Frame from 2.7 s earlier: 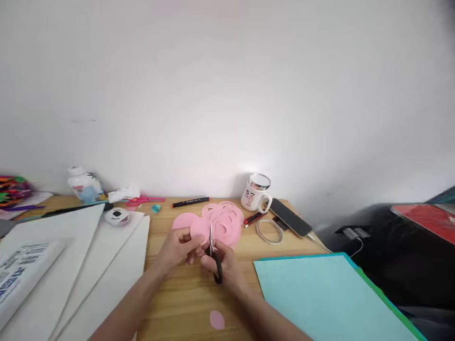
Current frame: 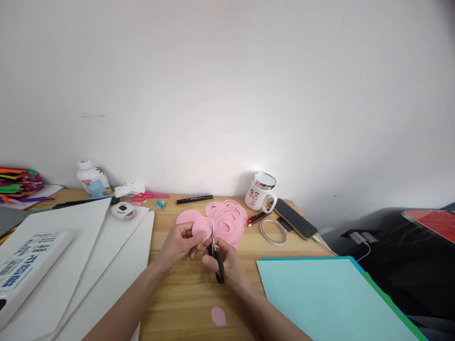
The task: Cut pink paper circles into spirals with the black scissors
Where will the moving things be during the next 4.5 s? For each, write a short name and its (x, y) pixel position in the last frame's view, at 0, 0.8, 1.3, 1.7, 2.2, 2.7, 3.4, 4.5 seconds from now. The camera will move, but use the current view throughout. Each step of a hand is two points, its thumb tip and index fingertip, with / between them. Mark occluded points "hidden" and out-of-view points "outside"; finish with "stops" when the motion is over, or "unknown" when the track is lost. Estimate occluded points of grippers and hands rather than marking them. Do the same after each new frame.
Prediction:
left hand: (209, 233)/(198, 242) (206, 229)/(195, 240) (210, 230)/(200, 246) (210, 235)/(205, 246) (207, 231)/(199, 243) (205, 226)/(197, 239) (210, 232)/(205, 248) (208, 232)/(199, 247)

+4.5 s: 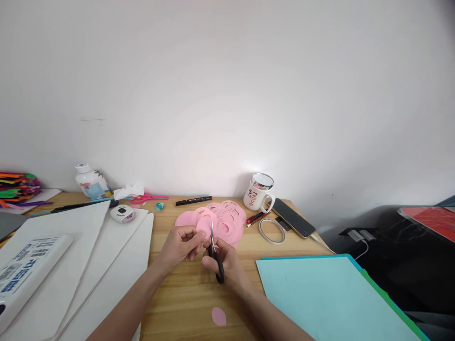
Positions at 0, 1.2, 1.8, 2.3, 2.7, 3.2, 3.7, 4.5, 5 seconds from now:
black scissors: (215, 256) (215, 257) (216, 255) (214, 254) (212, 257) (214, 256) (215, 255) (222, 249) (224, 246)
pink paper spiral: (205, 224) (205, 220) (207, 220) (207, 220) (206, 221) (208, 226) (210, 226) (210, 235) (208, 240)
small pink paper oval: hidden hidden hidden hidden hidden hidden hidden (203, 237) (208, 336)
left hand: (208, 232)/(198, 248) (207, 230)/(198, 250) (206, 230)/(199, 247) (200, 224)/(196, 240) (205, 227)/(202, 243) (209, 232)/(204, 249) (205, 228)/(196, 246) (205, 240)/(191, 253) (196, 227)/(191, 236)
right hand: (202, 262)/(206, 250) (201, 260)/(206, 256) (202, 258)/(207, 254) (201, 258)/(207, 256) (199, 262)/(204, 259) (201, 265)/(206, 253) (202, 258)/(207, 257) (209, 245)/(213, 248) (216, 239)/(222, 237)

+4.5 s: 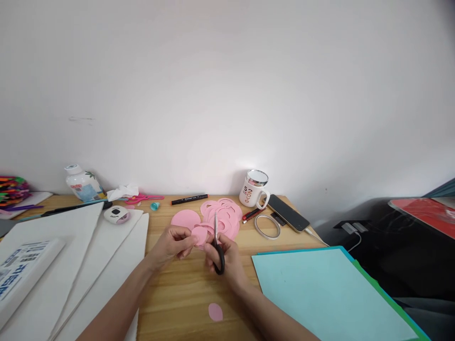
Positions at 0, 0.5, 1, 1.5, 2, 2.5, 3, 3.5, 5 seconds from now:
black scissors: (217, 246) (219, 243) (230, 234) (239, 228) (247, 222) (252, 222) (243, 222) (239, 224) (222, 233)
pink paper spiral: (205, 233) (204, 238) (206, 233) (213, 228) (219, 224) (224, 221) (222, 224) (219, 228) (211, 251)
small pink paper oval: (199, 236) (205, 333) stops
left hand: (200, 239)/(187, 252) (191, 226)/(187, 235) (189, 229)/(188, 227) (190, 230)/(188, 229) (183, 225)/(186, 229) (182, 227)/(184, 228) (182, 227)/(182, 225) (183, 229)/(185, 227) (185, 232)/(186, 227)
right hand: (204, 243)/(209, 246) (211, 237)/(218, 234) (219, 230)/(225, 229) unknown

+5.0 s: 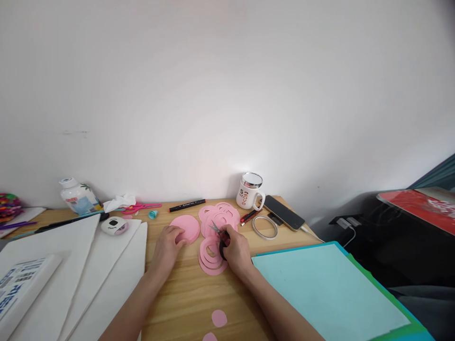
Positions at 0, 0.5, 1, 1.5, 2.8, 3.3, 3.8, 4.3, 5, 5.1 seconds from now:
black scissors: (221, 238) (236, 227) (222, 240) (245, 225) (223, 238) (219, 243) (210, 258) stops
pink paper spiral: (212, 256) (211, 254) (208, 258) (214, 232) (223, 220) stops
pink paper circle: (186, 227) (186, 227) (186, 227) (186, 227) (196, 222) (195, 225) (191, 227) stops
left hand: (185, 239)/(186, 234) (185, 238)/(187, 234) (184, 234)/(188, 237) (180, 236)/(187, 234) (192, 227)/(190, 226) (204, 235)/(200, 261) (202, 236)/(200, 246) (203, 238)/(202, 241) (205, 241)/(203, 247) (204, 241)/(203, 251)
right hand: (226, 243)/(220, 233) (230, 226)/(234, 220) (223, 249)/(218, 238) (229, 230)/(236, 222) (208, 244)/(214, 234) (207, 250)/(210, 244) (200, 275)/(202, 257) (198, 267)/(204, 256) (200, 264)/(205, 254) (201, 263)/(205, 254)

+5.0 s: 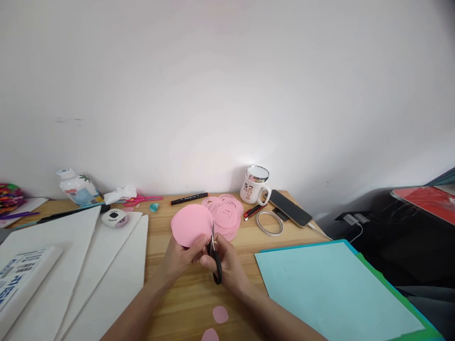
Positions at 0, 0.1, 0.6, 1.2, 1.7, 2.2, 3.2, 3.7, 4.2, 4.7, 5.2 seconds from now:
left hand: (206, 237)/(205, 243) (206, 237)/(204, 247) (204, 234)/(199, 251) (206, 238)/(201, 248) (202, 234)/(193, 252) (208, 239)/(201, 251) (202, 233)/(192, 253) (207, 239)/(202, 243) (203, 237)/(196, 245) (206, 234)/(197, 250) (206, 237)/(201, 242)

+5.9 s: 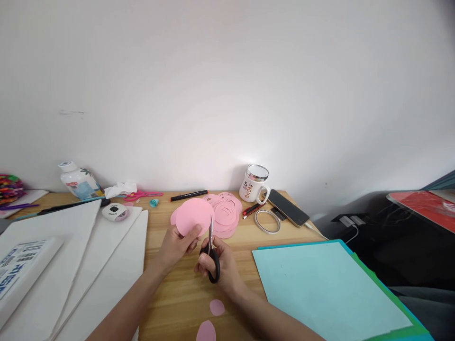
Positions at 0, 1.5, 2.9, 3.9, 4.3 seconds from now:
left hand: (201, 226)/(191, 245) (204, 231)/(195, 242) (199, 221)/(190, 244) (205, 232)/(200, 238) (202, 231)/(194, 243)

